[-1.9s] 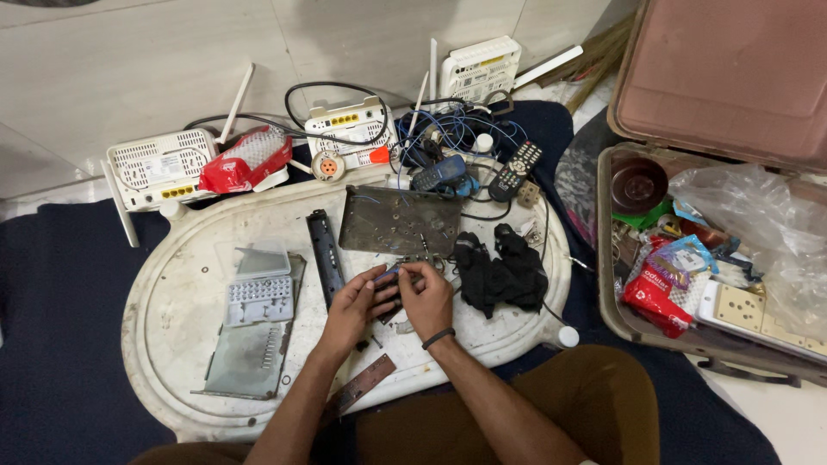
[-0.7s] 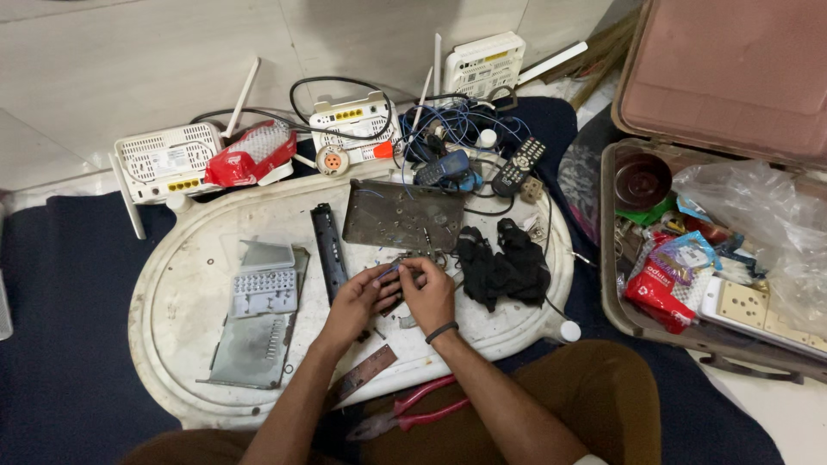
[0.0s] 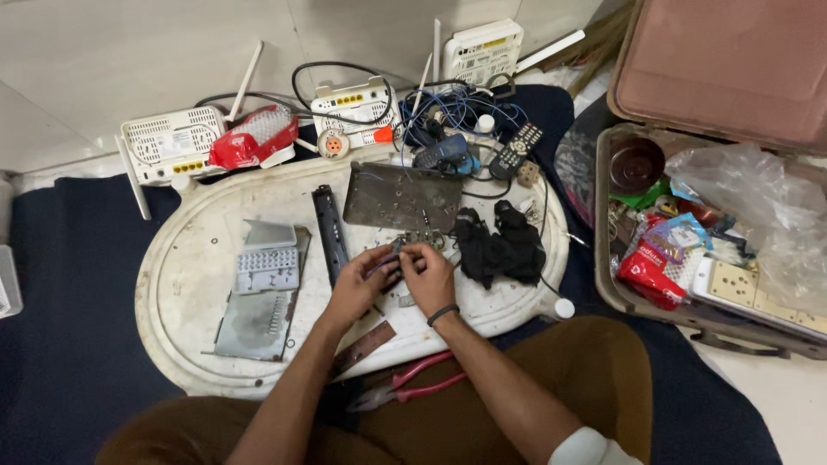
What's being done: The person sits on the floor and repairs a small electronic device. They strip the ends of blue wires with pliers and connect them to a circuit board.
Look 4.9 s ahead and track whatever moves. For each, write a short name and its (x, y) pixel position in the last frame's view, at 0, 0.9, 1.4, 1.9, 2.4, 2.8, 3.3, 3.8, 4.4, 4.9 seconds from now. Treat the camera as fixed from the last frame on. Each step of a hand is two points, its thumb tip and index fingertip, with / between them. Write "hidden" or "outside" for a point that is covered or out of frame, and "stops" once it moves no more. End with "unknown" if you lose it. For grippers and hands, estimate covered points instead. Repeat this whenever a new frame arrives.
red-handled pliers: (397, 389) (397, 389) (397, 389) (392, 377) (400, 379) (411, 327) (407, 288) (420, 245) (424, 226) (429, 223)
short blue wires on circuit board: (394, 254) (395, 293) (388, 278) (372, 268) (372, 279) (373, 260) (363, 257) (387, 248) (385, 243) (381, 245)
left hand: (388, 269)/(393, 248) (403, 310)/(403, 293) (397, 307)/(403, 297) (384, 293)/(388, 274) (384, 291)/(385, 276) (352, 257)/(370, 259) (345, 242)/(363, 241) (379, 258)/(384, 239) (374, 238)/(376, 230) (371, 258)/(367, 254)
right hand: (404, 254)/(406, 250) (407, 303)/(409, 292) (411, 339)/(413, 324) (404, 384)/(408, 359) (417, 385)/(416, 361) (428, 342)/(425, 312) (414, 298)/(412, 288) (418, 270)/(407, 258) (420, 247)/(408, 234) (424, 236)/(414, 227)

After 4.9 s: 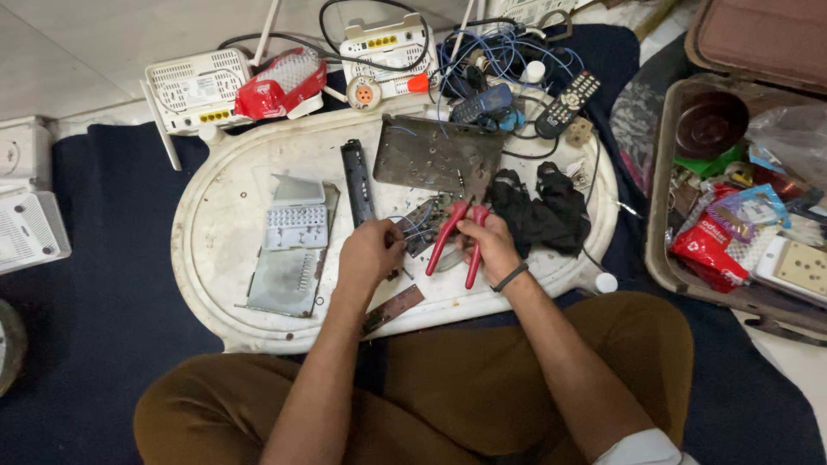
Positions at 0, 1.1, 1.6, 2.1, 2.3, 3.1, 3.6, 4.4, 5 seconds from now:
red-handled pliers: (469, 211) (418, 238) (414, 231) (417, 227) (416, 225) (409, 216) stops
short blue wires on circuit board: (412, 231) (391, 218) (394, 214) (399, 215) (399, 215) (402, 223) (396, 216) (374, 203) (383, 200)
left hand: (401, 246)/(396, 241) (388, 225)/(397, 203) (391, 213)/(402, 220) (393, 209)/(404, 209) (417, 222)/(407, 205) (408, 218)/(420, 230) (402, 216)/(413, 214) (382, 200)/(385, 199) (385, 200)/(386, 199)
right hand: (462, 224)/(451, 212) (427, 269)/(408, 248) (427, 262)/(412, 245) (430, 255)/(418, 240) (426, 251)/(415, 233) (417, 255)/(423, 202) (423, 249)/(414, 243) (421, 246)/(413, 236) (417, 249)/(413, 243)

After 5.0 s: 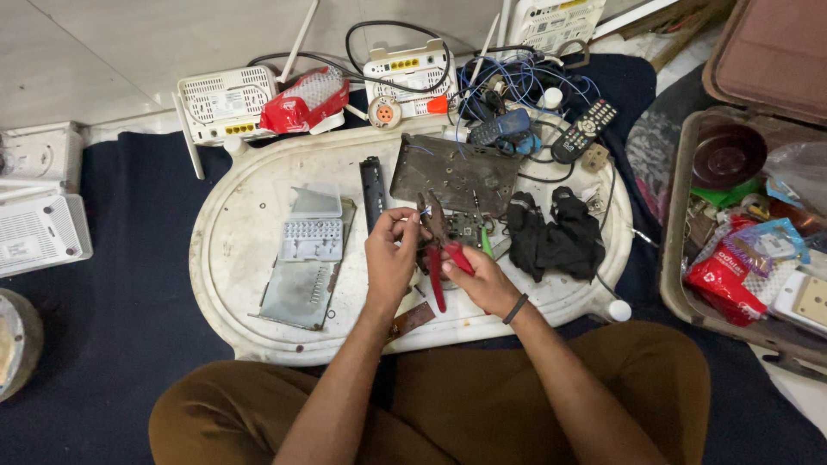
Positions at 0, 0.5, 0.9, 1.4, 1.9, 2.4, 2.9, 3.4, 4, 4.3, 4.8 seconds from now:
red-handled pliers: (442, 243) (448, 242) (451, 232) (454, 233) (458, 237) (462, 239) (463, 240) stops
short blue wires on circuit board: (413, 217) (416, 222) (415, 222) (414, 224) (415, 222) (418, 225) (418, 226) (421, 229) stops
left hand: (416, 217)/(417, 216) (421, 218)/(419, 217) (418, 219)/(422, 214) (416, 220)/(421, 219) (417, 224)/(423, 217) (422, 227)/(429, 218) (422, 226)/(430, 218) (427, 237)/(431, 227) stops
right hand: (444, 266)/(440, 259) (448, 258)/(453, 233) (462, 250)/(461, 212) (474, 246)/(462, 208) (475, 254)/(485, 205) (474, 248)/(484, 221) (476, 249)/(481, 225) (487, 243)/(487, 207) (495, 244)/(487, 212) (493, 242)/(489, 216) (479, 243)/(487, 218)

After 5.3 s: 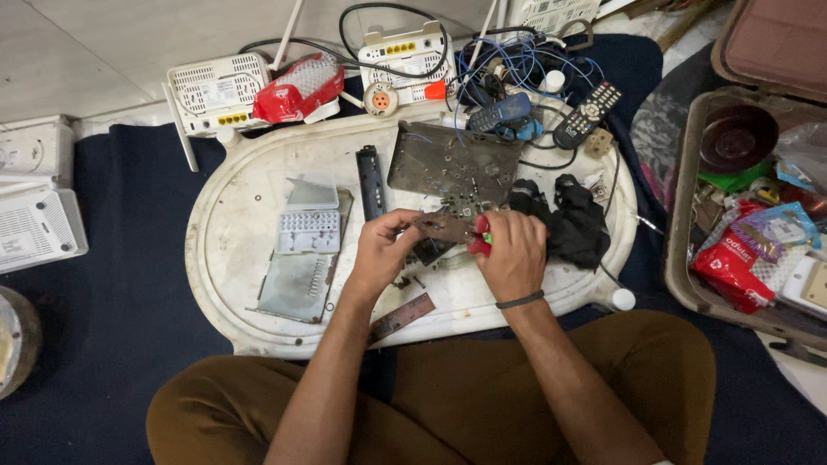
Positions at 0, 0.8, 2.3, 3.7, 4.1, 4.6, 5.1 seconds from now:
red-handled pliers: (468, 232) (473, 230) (476, 237) (474, 233) (476, 230) (480, 226) (487, 235)
short blue wires on circuit board: (417, 225) (416, 229) (426, 237) (426, 235) (426, 230) (433, 232) (436, 222)
right hand: (480, 245)/(487, 214) (492, 223)/(489, 193) (493, 225)/(491, 211) (491, 232)/(484, 196) (491, 236)/(487, 193) (494, 242)/(489, 196) (489, 227)/(498, 216)

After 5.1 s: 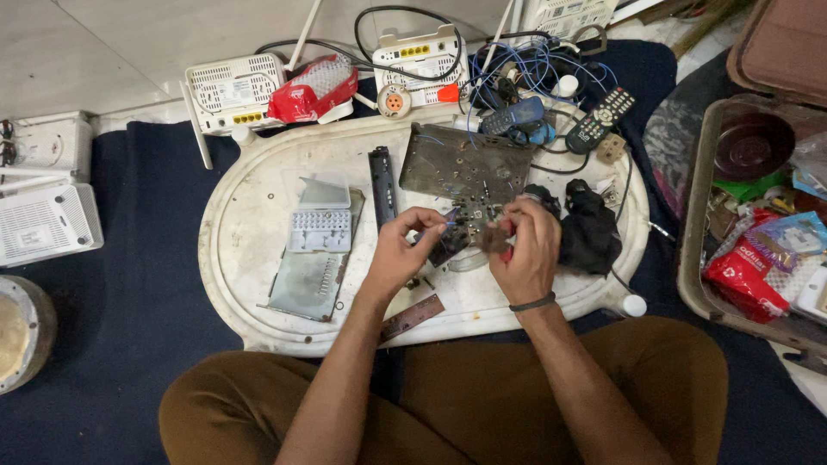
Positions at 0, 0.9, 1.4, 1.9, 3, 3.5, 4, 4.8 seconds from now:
red-handled pliers: (498, 238) (468, 287) (497, 259) (500, 239) (482, 235) (475, 239) (469, 240) (465, 237)
short blue wires on circuit board: (446, 225) (453, 240) (462, 242) (456, 230) (442, 217) (445, 227) (439, 217) (425, 223)
left hand: (442, 229)/(444, 224) (455, 241)/(451, 238) (462, 249)/(462, 245) (451, 233)/(455, 231) (434, 217)/(440, 215) (445, 228)/(446, 223) (436, 221)/(435, 214) (422, 217)/(421, 215)
right hand: (499, 230)/(509, 219) (466, 261)/(462, 245) (471, 240)/(475, 236) (471, 238)/(471, 221) (463, 242)/(477, 231) (459, 244)/(470, 235) (458, 248)/(466, 231) (463, 251)/(465, 228)

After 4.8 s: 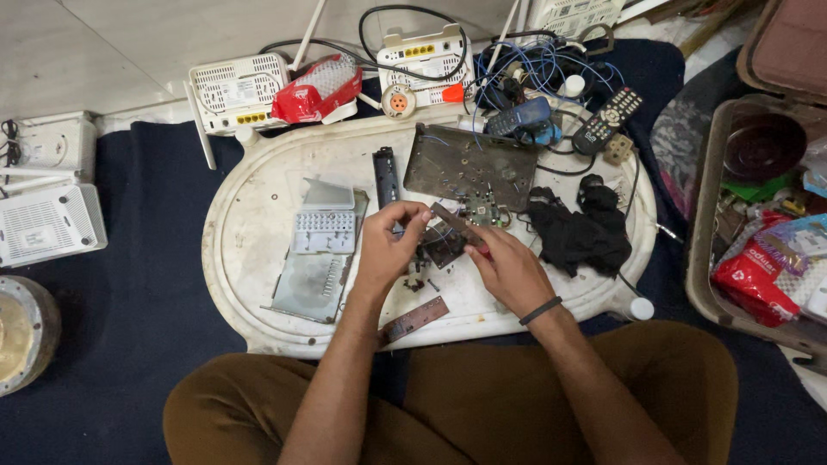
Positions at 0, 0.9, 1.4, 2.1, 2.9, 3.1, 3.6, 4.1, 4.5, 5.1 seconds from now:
red-handled pliers: (470, 236) (467, 242) (458, 252) (434, 257) (472, 244) (473, 242) (468, 242) (465, 247) (471, 242) (479, 241)
short blue wires on circuit board: (430, 222) (408, 211) (402, 202) (401, 208) (450, 222) (452, 222) (434, 216) (418, 210) (428, 218) (423, 217)
left hand: (427, 215)/(426, 213) (417, 205)/(407, 189) (404, 201)/(423, 198) (394, 201)/(406, 201) (450, 224)/(451, 198) (446, 226)/(452, 198) (443, 220)/(436, 202) (414, 206)/(414, 195) (426, 218)/(427, 212) (423, 210)/(423, 209)
right hand: (468, 250)/(470, 227) (459, 254)/(454, 228) (447, 266)/(436, 246) (432, 274)/(437, 239) (464, 255)/(474, 231) (468, 256)/(477, 226) (466, 254)/(475, 221) (459, 265)/(467, 252) (470, 253)/(480, 242) (468, 250)/(482, 233)

